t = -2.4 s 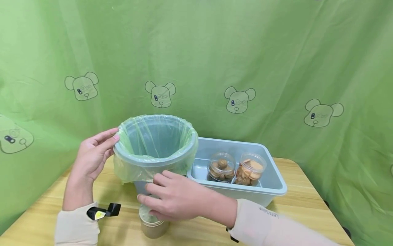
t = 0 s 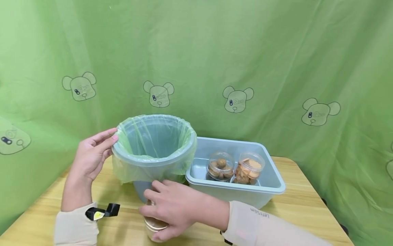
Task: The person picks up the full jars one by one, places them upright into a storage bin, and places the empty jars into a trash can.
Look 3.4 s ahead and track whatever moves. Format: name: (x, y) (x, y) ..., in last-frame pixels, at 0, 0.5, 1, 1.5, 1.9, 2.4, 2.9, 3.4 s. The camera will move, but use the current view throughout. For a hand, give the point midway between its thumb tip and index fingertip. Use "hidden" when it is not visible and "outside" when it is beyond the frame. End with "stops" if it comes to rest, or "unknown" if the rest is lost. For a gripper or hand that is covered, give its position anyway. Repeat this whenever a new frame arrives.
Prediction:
empty clear plastic jar: (156, 226) (143, 216) (123, 193) (123, 152) (141, 129) (151, 123) (154, 130) (165, 147)
right hand: (158, 223) (144, 218) (121, 192) (120, 150) (139, 128) (152, 123) (156, 132) (156, 133)

